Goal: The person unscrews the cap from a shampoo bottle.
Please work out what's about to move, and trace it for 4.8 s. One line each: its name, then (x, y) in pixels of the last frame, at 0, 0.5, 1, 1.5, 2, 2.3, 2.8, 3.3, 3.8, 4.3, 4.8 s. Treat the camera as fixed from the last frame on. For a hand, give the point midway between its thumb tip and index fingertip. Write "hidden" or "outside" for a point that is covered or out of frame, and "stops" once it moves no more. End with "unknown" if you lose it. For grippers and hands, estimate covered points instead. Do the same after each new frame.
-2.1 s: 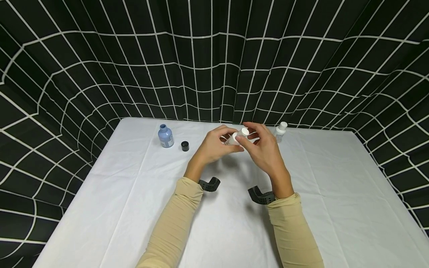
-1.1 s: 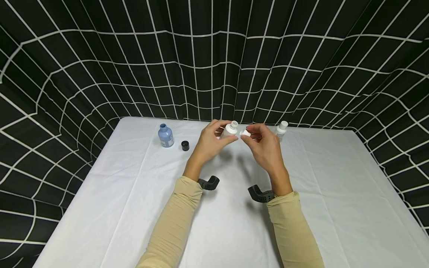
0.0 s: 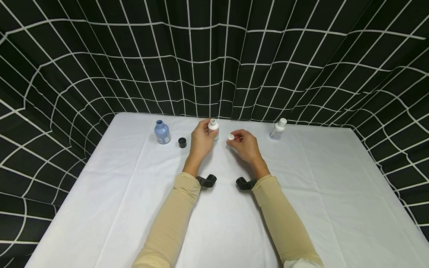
small white bottle: (278, 130) (278, 130) (278, 130) (278, 130) (278, 130) (278, 130) (278, 130) (278, 130) (279, 132) (275, 132) (269, 126)
white bottle cap: (283, 121) (283, 121) (283, 121) (283, 121) (283, 121) (283, 121) (283, 121) (283, 121) (283, 124) (279, 123) (272, 117)
left hand: (218, 125) (218, 127) (218, 127) (220, 119) (240, 117) (264, 118) (277, 120) (280, 124) (282, 131) (280, 131) (274, 127)
right hand: (234, 138) (228, 139) (228, 140) (239, 135) (271, 117) (290, 114) (295, 118) (291, 120) (286, 123) (282, 122) (276, 116)

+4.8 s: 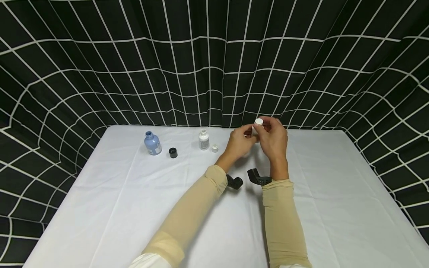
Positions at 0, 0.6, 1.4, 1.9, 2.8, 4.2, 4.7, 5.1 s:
small white bottle: (255, 132) (244, 127) (225, 130) (218, 131) (220, 134) (218, 142) stops
white bottle cap: (259, 122) (246, 118) (226, 120) (221, 122) (224, 123) (221, 131) (225, 129) (225, 129)
left hand: (262, 132) (251, 128) (235, 131) (230, 134) (230, 138) (228, 149) (227, 148) (230, 146)
right hand: (262, 122) (250, 116) (230, 119) (224, 121) (224, 125) (221, 131) (225, 128) (225, 131)

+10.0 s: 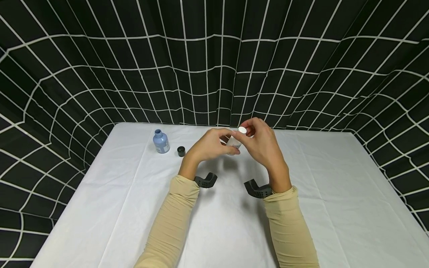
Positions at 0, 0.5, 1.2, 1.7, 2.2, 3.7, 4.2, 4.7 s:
small white bottle: (233, 141) (233, 139) (232, 140) (232, 138) (232, 140) (249, 126) (259, 127) (260, 135)
white bottle cap: (242, 130) (239, 129) (241, 128) (237, 128) (241, 129) (270, 122) (278, 132) (271, 143)
left hand: (245, 145) (242, 145) (244, 143) (242, 144) (244, 144) (257, 124) (266, 126) (267, 134)
right hand: (242, 131) (241, 128) (240, 129) (239, 127) (240, 129) (274, 122) (280, 133) (276, 144)

